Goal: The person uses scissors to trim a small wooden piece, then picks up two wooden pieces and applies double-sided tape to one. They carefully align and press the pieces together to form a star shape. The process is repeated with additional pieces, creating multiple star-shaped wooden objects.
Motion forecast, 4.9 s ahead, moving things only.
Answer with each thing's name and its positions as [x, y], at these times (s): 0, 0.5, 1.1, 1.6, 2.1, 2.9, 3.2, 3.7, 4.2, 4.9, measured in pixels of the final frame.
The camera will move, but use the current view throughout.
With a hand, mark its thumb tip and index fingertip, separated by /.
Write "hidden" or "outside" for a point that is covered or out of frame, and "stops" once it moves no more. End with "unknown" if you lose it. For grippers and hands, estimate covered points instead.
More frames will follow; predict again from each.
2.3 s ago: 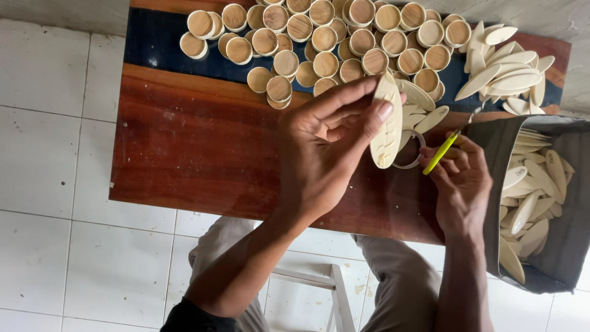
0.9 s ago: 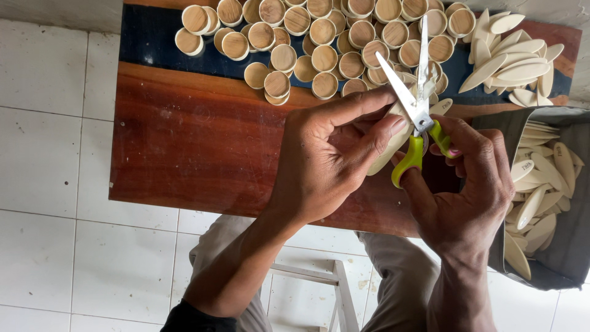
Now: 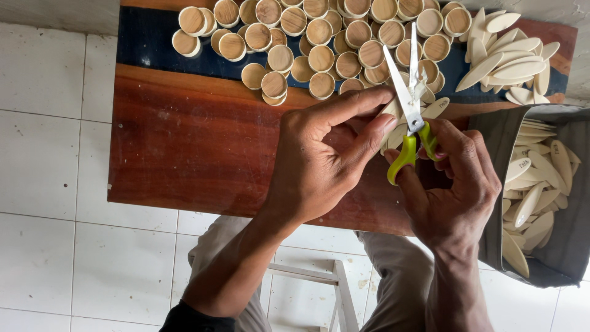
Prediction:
scissors with yellow-green handles: [416, 124] [415, 126] [457, 119] [464, 108] [476, 84] [458, 93] [456, 106] [406, 103] [382, 117] [387, 132]
leaf-shaped wooden piece with tape backing: [391, 118] [391, 114] [379, 129] [376, 134] [392, 131] [350, 130] [347, 121] [368, 109] [383, 109] [378, 96]
left hand: [388, 120]/[395, 98] [386, 117]/[394, 97] [389, 126]/[402, 103] [388, 119]/[395, 123] [400, 124]/[398, 132] [358, 83]/[395, 143] [325, 67]/[389, 115] [373, 100]/[378, 84] [379, 107]/[380, 86] [368, 98]/[346, 42]
right hand: [399, 157]/[426, 128] [394, 154]/[424, 134] [417, 146]/[452, 125] [427, 133]/[447, 108] [425, 121]/[450, 90] [424, 111]/[454, 98] [436, 130]/[467, 116] [403, 130]/[415, 112] [382, 140]/[400, 127] [379, 148]/[395, 125]

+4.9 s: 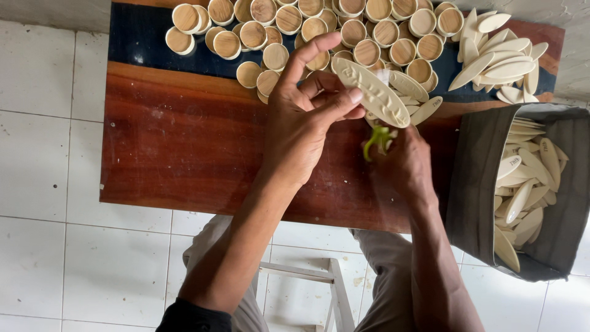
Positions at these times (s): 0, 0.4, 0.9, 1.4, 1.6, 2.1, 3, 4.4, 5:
scissors with yellow-green handles: [381, 129] [345, 141] [367, 139] [379, 145] [385, 129] stops
leaf-shaped wooden piece with tape backing: [372, 92] [390, 79] [387, 45] [400, 101] [381, 110] [367, 102] [267, 97] stops
small bunch of leaf-shaped wooden pieces: hidden hidden hidden hidden hidden hidden [384, 101] [384, 117] [376, 107]
left hand: [362, 95]/[339, 39] [346, 75]/[341, 70] [360, 97]/[342, 94] [368, 102]/[368, 91] [365, 100]/[373, 104] [339, 109]/[345, 92] [308, 148]/[305, 119] [359, 99]/[362, 100] [343, 85]/[335, 83]
right hand: [373, 146]/[388, 123] [352, 165]/[352, 140] [372, 164]/[372, 138] [390, 150]/[388, 128] [450, 109]/[390, 116] [376, 112]/[377, 97] [363, 114]/[385, 94] [370, 116]/[406, 92] [376, 102]/[391, 89]

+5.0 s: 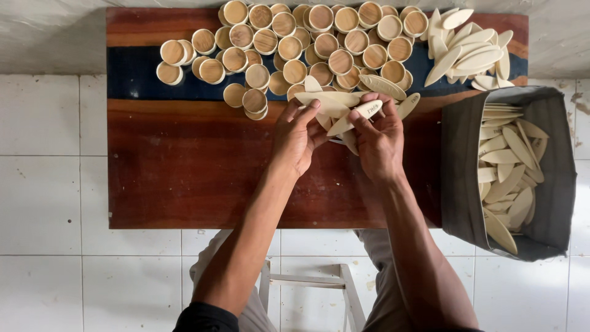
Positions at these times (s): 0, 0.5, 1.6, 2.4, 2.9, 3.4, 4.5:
leaf-shaped wooden piece: [329, 100] [336, 102] [284, 114] [324, 104] [350, 99] [360, 102] [353, 99]
small bunch of leaf-shaped wooden pieces: [350, 120] [350, 119] [293, 143] stops
left hand: [320, 101]/[313, 100] [343, 118]/[333, 102] [281, 119]/[283, 108] [316, 112]/[319, 100] [322, 116]/[325, 92] [328, 114]/[334, 87] [319, 109]/[314, 93]
right hand: [353, 113]/[366, 100] [349, 113]/[363, 94] [292, 140]/[301, 126] [364, 81]/[340, 92] [379, 107]/[383, 98] [388, 104]/[402, 107] [380, 111]/[392, 97]

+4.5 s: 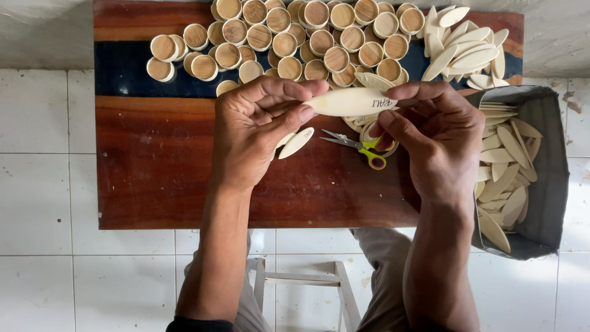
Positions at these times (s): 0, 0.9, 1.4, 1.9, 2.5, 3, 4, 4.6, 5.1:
roll of double-sided tape: [380, 137] [380, 137] [380, 137] [380, 126] [339, 94] [306, 102] [284, 77] [290, 85] [310, 91]
leaf-shaped wooden piece: [350, 101] [306, 90] [305, 99] [298, 99] [302, 105] [281, 100] [294, 120] [319, 136] [317, 121]
left hand: [315, 112]/[310, 96] [305, 96]/[314, 81] [318, 102]/[321, 91] [302, 100]/[308, 84] [361, 114]/[351, 101] [327, 102]/[324, 104] [342, 113]/[339, 114] [356, 119]/[352, 107] [356, 116]/[348, 92]
right hand: [379, 113]/[391, 98] [387, 112]/[388, 104] [396, 134]/[398, 127] [394, 118]/[394, 105] [341, 136]/[353, 124] [328, 145]/[330, 139] [362, 117]/[375, 96] [366, 104]/[367, 101] [363, 108]/[365, 114]

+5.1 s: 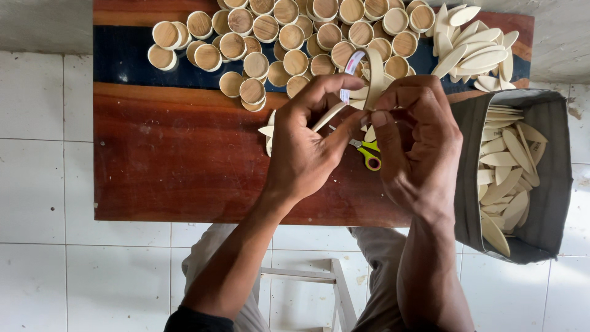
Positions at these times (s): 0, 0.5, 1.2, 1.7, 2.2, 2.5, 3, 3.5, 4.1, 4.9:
roll of double-sided tape: [362, 83] [363, 111] [385, 112] [391, 108] [376, 128] [366, 133] [356, 131] [352, 135] [342, 124] [351, 130]
leaf-shaped wooden piece: [328, 117] [313, 111] [338, 104] [332, 102] [325, 108] [317, 116] [309, 116] [302, 114] [292, 109] [293, 106]
left hand: [368, 114]/[362, 88] [313, 76]/[358, 88] [353, 113]/[354, 81] [339, 102]/[337, 91] [332, 111]/[334, 107] [374, 118]/[366, 103] [350, 100]/[351, 108] [342, 97]/[342, 99] [331, 88]/[334, 93] [338, 93]/[344, 100]
right hand: [378, 106]/[379, 112] [401, 93]/[396, 95] [417, 82]/[413, 88] [413, 86]/[419, 85] [386, 100]/[391, 103] [372, 109]/[372, 110] [356, 111]/[364, 102] [348, 112]/[355, 106] [346, 117]/[339, 87] [353, 118]/[346, 90]

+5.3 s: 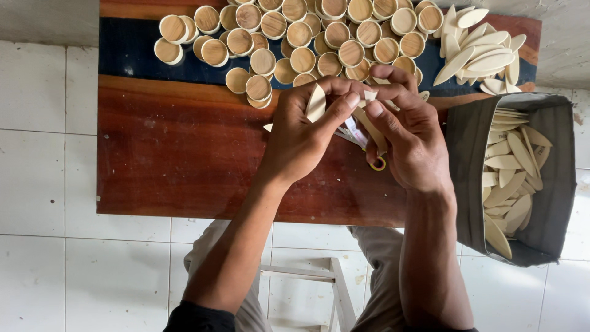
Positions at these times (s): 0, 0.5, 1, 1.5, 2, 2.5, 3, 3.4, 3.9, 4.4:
roll of double-sided tape: [364, 129] [366, 133] [364, 134] [374, 132] [379, 140] [372, 147] [379, 146] stops
leaf-shaped wooden piece: [315, 104] [323, 109] [345, 98] [359, 98] [349, 99] [378, 95] [387, 99] [386, 101] [384, 103] [388, 105]
left hand: [355, 95]/[366, 99] [323, 93]/[352, 67] [342, 84]/[358, 77] [369, 103]/[369, 92] [353, 87]/[344, 78] [358, 93]/[376, 77] [373, 103]/[390, 78] [372, 104]/[392, 78] [375, 112]/[395, 91] [375, 114]/[396, 92]
right hand: [372, 105]/[360, 95] [372, 100]/[363, 114] [373, 100]/[364, 119] [384, 99]/[384, 108] [388, 106]/[378, 126] [393, 115]/[383, 137] [393, 112]/[385, 134] [394, 109]/[390, 138] [398, 114]/[391, 141] [402, 118]/[394, 148]

